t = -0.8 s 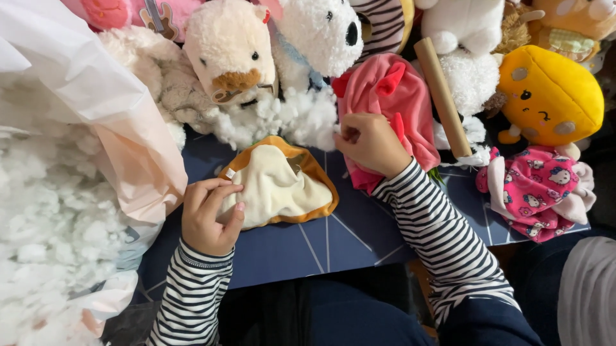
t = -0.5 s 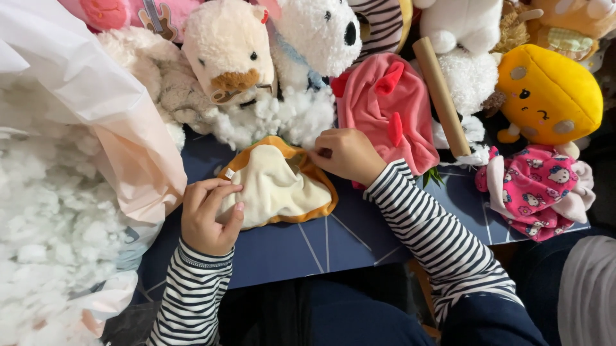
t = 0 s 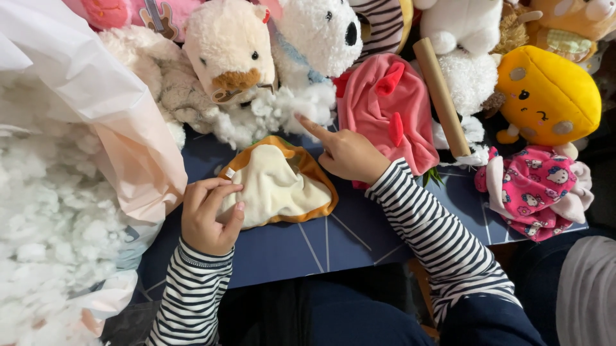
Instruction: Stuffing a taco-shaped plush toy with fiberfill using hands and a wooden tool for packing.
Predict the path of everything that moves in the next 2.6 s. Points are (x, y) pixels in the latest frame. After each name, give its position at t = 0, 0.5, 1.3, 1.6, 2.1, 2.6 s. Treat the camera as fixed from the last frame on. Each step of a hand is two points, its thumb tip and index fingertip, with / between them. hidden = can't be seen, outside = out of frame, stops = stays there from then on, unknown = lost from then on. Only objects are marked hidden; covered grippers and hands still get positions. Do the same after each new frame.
small tuft of white fiberfill: hidden (329, 133) (367, 104) (344, 121) (339, 128) (340, 127)
right hand: (328, 153)/(300, 116) (355, 126)/(340, 112) (382, 103)/(395, 84) (347, 115)/(348, 102) (350, 130)/(338, 121) (288, 171)/(284, 171)

